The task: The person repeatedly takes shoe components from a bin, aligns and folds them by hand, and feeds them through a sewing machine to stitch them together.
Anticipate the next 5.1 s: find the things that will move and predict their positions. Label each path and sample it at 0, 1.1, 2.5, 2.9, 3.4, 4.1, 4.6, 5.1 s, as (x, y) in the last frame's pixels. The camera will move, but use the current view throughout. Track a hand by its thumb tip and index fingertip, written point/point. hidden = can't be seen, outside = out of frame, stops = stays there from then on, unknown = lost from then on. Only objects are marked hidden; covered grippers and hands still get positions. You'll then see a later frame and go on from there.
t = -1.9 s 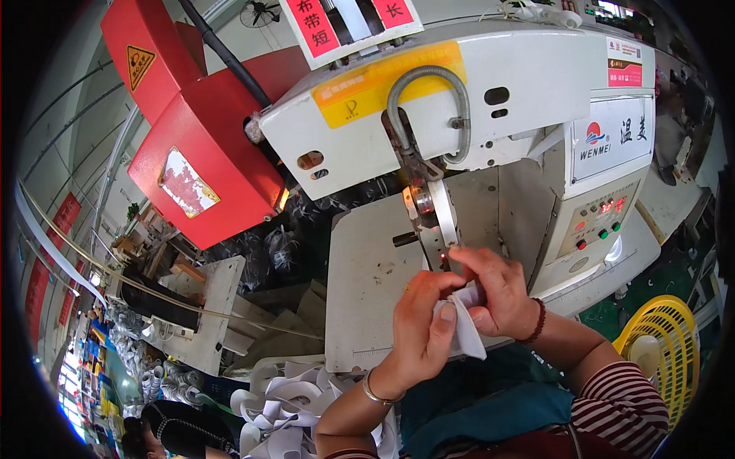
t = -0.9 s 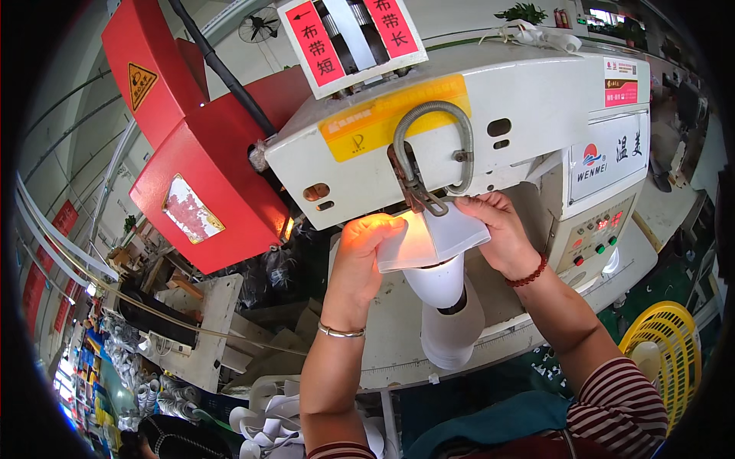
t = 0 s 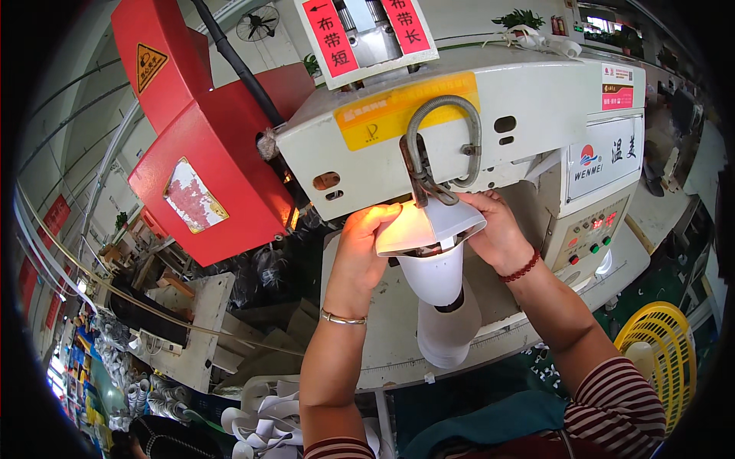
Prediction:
white fabric shoe upper: (432, 250) (447, 275) (432, 322) stops
white fabric shoe upper: hidden hidden hidden hidden hidden hidden (339, 435) (355, 434)
left hand: (388, 206)/(403, 207) (398, 223)/(408, 229) (328, 451)/(345, 426) outside outside outside (338, 450)/(330, 444) (348, 442)/(342, 434)
right hand: (460, 191)/(462, 196) (464, 212)/(452, 219) (472, 293)/(465, 285) (458, 327)/(451, 323) (420, 372)/(412, 373) (376, 420)/(364, 423) (354, 436)/(340, 425) (354, 430)/(343, 423)

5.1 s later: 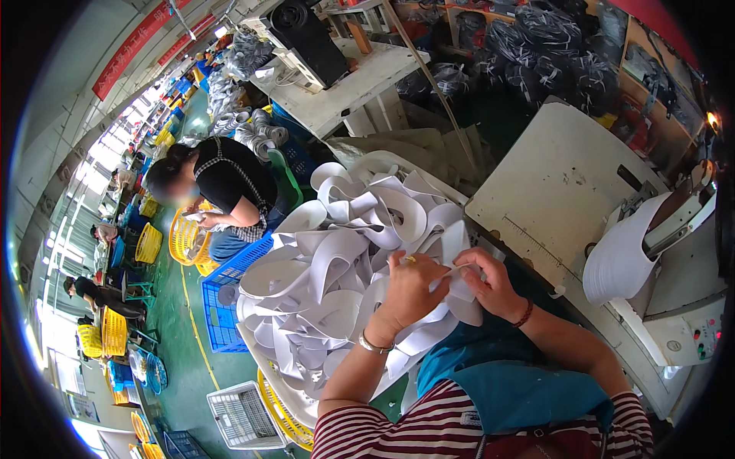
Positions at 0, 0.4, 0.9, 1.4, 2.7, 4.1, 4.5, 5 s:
white fabric shoe upper: (459, 281) (469, 252) (546, 270) (545, 284) (677, 259) (695, 206) (689, 203) (683, 207)
white fabric shoe upper: hidden (449, 276) (434, 262) (423, 264) stops
left hand: (444, 282)/(447, 270) (447, 284)/(450, 279) (418, 268)/(419, 260) (524, 250)/(542, 238) (684, 215)/(682, 219) (694, 159)/(691, 168) (685, 147)/(688, 157) (682, 136)/(686, 151)
right hand: (464, 277)/(461, 260) (479, 308)/(484, 267) (561, 325)/(567, 301) (566, 338)/(565, 308) (699, 250)/(692, 241) (719, 205)/(713, 199) (715, 200)/(713, 193) (715, 197)/(713, 201)

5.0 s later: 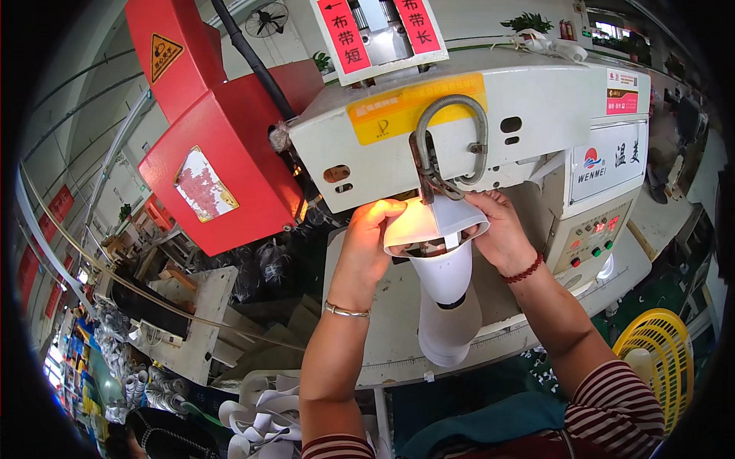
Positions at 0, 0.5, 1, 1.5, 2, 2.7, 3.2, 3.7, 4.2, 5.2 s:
white fabric shoe upper: (439, 250) (438, 252) (443, 269) (455, 275) (468, 280) (468, 294) (441, 315) stops
white fabric shoe upper: (302, 448) (302, 448) (302, 448) (302, 448) (302, 448) (302, 448) (302, 448) (330, 440) (344, 451) (391, 384)
left hand: (392, 204)/(405, 211) (394, 203)/(408, 209) (394, 204)/(407, 210) (413, 231)/(424, 221) (428, 228)/(433, 218) (428, 265)/(428, 255) (366, 410)/(352, 395) (355, 441)/(351, 440) (365, 435)/(368, 423) (419, 365)/(422, 360)
right hand: (468, 192)/(468, 199) (467, 192)/(464, 201) (460, 193)/(460, 210) (472, 219)/(457, 224) (485, 215)/(470, 220) (492, 234)/(487, 225) (499, 279)/(495, 267) (415, 402)/(406, 400) (399, 426)/(389, 420) (444, 340)/(445, 340)

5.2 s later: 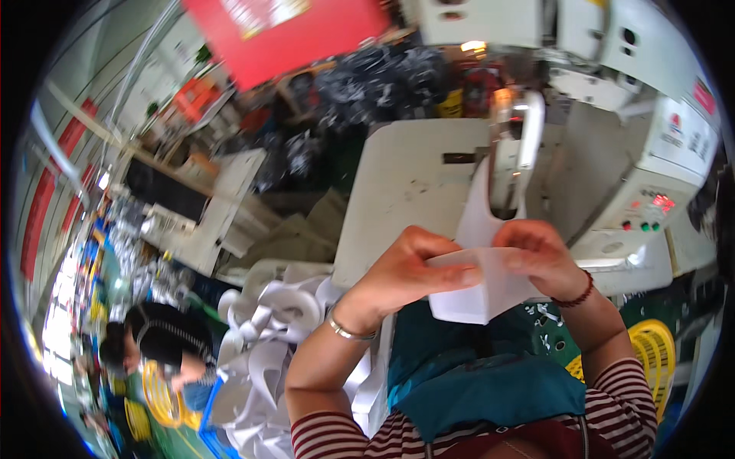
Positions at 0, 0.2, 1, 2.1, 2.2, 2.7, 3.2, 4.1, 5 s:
white fabric shoe upper: (480, 285) (528, 255) (558, 157) (530, 142) (528, 143) (525, 145) (514, 171) (517, 210) (503, 221)
left hand: (474, 277)/(472, 273) (487, 254)/(491, 250) (502, 137)/(506, 143) (488, 85)/(500, 93) (486, 83)/(501, 93) (486, 84)/(501, 94) (482, 86)/(497, 99) (489, 147)/(494, 141) (335, 328)/(320, 318)
right hand: (503, 255)/(501, 255) (530, 240)/(521, 242) (562, 135)/(551, 142) (557, 103)/(553, 107) (552, 102)/(554, 106) (555, 102)/(550, 105) (548, 104)/(538, 109) (551, 148)/(543, 147) (535, 273)/(532, 262)

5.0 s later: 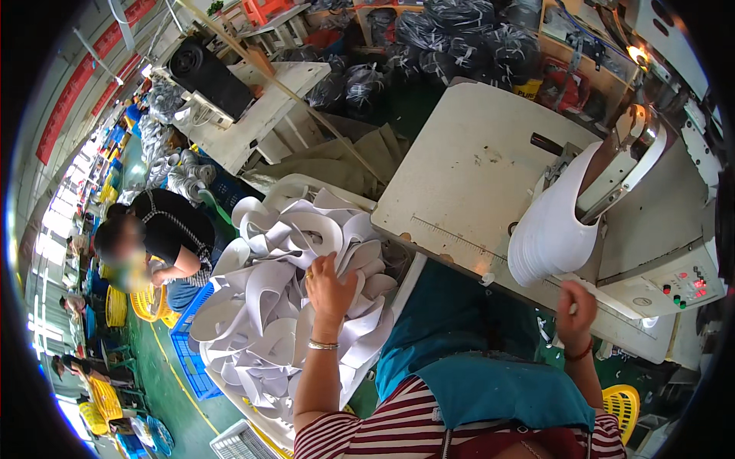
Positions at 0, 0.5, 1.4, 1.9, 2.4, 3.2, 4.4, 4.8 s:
white fabric shoe upper: (316, 229) (317, 232) (358, 272) (364, 274) (359, 300) hidden hidden hidden
white fabric shoe upper: hidden hidden (301, 216) (301, 216) (315, 224) (410, 261) (469, 292) (542, 259)
left hand: (351, 271)/(339, 255) (308, 235)/(301, 235) (387, 303)/(380, 301) (340, 262)/(318, 246) (339, 251)/(329, 226) (305, 258)/(295, 244) (465, 292)/(471, 252) (530, 239)/(526, 228)
right hand: (572, 288)/(573, 276) (523, 306)/(518, 303) (374, 286)/(378, 282) (384, 284)/(391, 281) (389, 313)/(392, 308) (445, 271)/(430, 271) (495, 280)/(483, 274) (553, 248)/(538, 246)

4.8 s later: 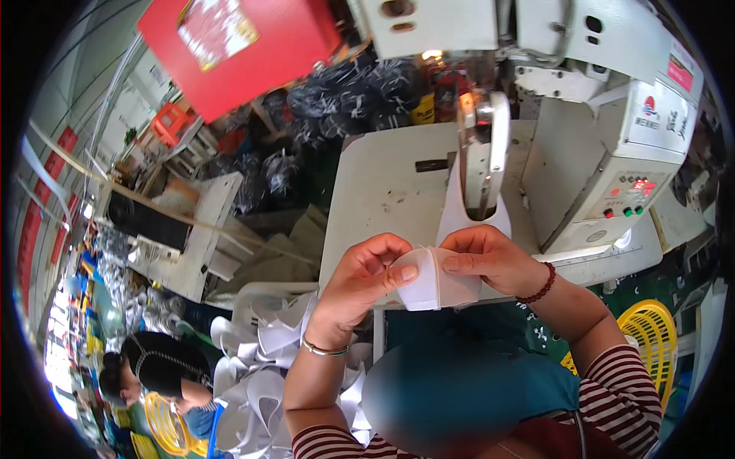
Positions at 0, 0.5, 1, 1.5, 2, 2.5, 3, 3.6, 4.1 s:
white fabric shoe upper: (436, 279) (493, 210) (489, 152) (482, 146) (480, 150) (480, 152) (476, 171) (475, 179) (475, 183)
left hand: (416, 270)/(417, 259) (461, 187)/(464, 196) (454, 121)/(459, 129) (441, 111)/(447, 116) (440, 96)/(448, 106) (442, 95)/(451, 106) (435, 93)/(449, 107) (434, 96)/(448, 111) (434, 100)/(445, 115)
right hand: (449, 262)/(438, 266) (530, 172)/(514, 177) (517, 124)/(512, 128) (513, 108)/(504, 97) (514, 101)/(510, 106) (513, 102)/(514, 111) (508, 103)/(501, 107) (502, 108)/(494, 113) (502, 107)/(494, 110)

